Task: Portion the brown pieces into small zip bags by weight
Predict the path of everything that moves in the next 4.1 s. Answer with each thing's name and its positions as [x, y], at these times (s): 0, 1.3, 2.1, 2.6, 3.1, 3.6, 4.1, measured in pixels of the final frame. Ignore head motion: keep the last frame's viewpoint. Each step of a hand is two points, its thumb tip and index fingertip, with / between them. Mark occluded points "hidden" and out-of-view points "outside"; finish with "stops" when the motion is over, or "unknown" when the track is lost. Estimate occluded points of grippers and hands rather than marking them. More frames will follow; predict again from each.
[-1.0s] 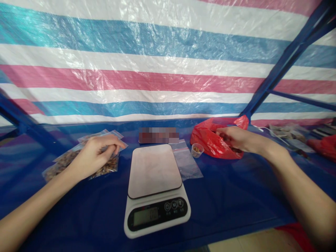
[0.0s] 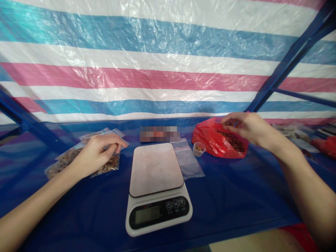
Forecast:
pinch of brown pieces: [229, 123] [198, 146] stops
right hand: [225, 126]/[222, 125] [199, 146]/[196, 149] [203, 147]/[195, 151] [203, 147]/[195, 152] [204, 142]/[194, 144] [215, 133]/[205, 137] [216, 138]/[208, 136]

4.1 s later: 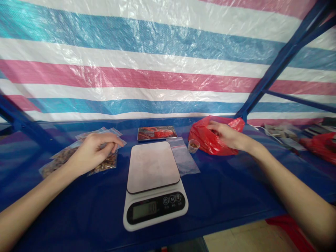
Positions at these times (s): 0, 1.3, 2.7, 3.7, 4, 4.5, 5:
right hand: [211, 137]/[203, 135] [201, 132]/[197, 132] [216, 118]/[215, 118] [194, 145]/[193, 148] [197, 140]/[193, 146] [198, 164]/[197, 164] [195, 150]/[197, 152]

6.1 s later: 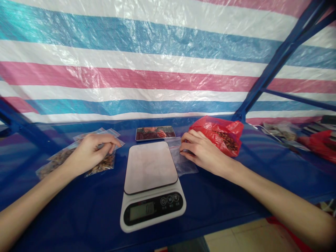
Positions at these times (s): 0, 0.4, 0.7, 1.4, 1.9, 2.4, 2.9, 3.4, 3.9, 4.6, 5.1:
right hand: [180, 153]/[183, 155] [193, 136]/[193, 138] [192, 141]/[192, 143] [193, 146]/[194, 148] [193, 142]/[192, 144] [193, 146]/[192, 147] [217, 117]/[217, 120] [215, 136]/[204, 136] [214, 133]/[210, 134] [197, 150]/[196, 150] [199, 145]/[197, 145]

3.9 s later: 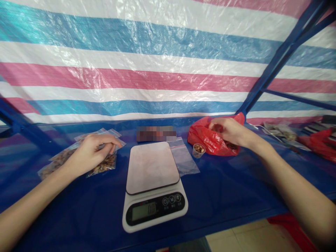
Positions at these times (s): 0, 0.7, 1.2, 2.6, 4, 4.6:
small clear plastic cup: [198, 150] [198, 150] [198, 150] [197, 151] [166, 149] [159, 153]
right hand: [215, 133]/[211, 134] [198, 150]/[197, 150] [201, 145]/[199, 145] [195, 158]/[190, 146] [162, 155]/[153, 133] [183, 130]/[178, 130]

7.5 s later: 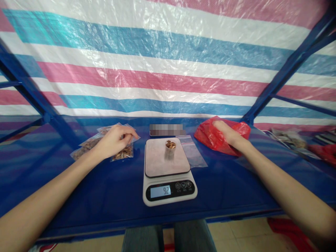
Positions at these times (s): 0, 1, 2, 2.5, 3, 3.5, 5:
right hand: [212, 128]/[211, 131] [195, 127]/[193, 128] [174, 143]/[171, 146] [167, 164]/[169, 170] [176, 133]/[174, 136] [216, 112]/[215, 114] [190, 143]/[191, 148]

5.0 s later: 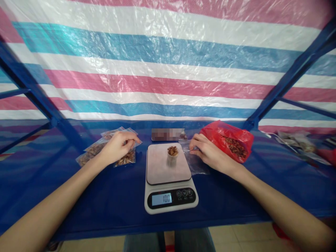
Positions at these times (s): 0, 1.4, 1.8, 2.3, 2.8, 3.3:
small clear plastic cup: [173, 153] [173, 153] [173, 153] [173, 153] [174, 149] [163, 129]
small clear zip bag: [195, 160] [163, 128] [157, 132] [152, 135] [153, 137] [151, 133]
left hand: [132, 141]/[141, 145] [159, 123]/[169, 118] [164, 129]/[167, 127] [154, 133]/[158, 132] [156, 135]/[159, 135] [158, 136]/[157, 131]
right hand: [191, 148]/[193, 153] [169, 128]/[155, 130] [169, 137]/[156, 139] [177, 151]/[173, 137] [166, 156]/[167, 147] [156, 136]/[158, 130]

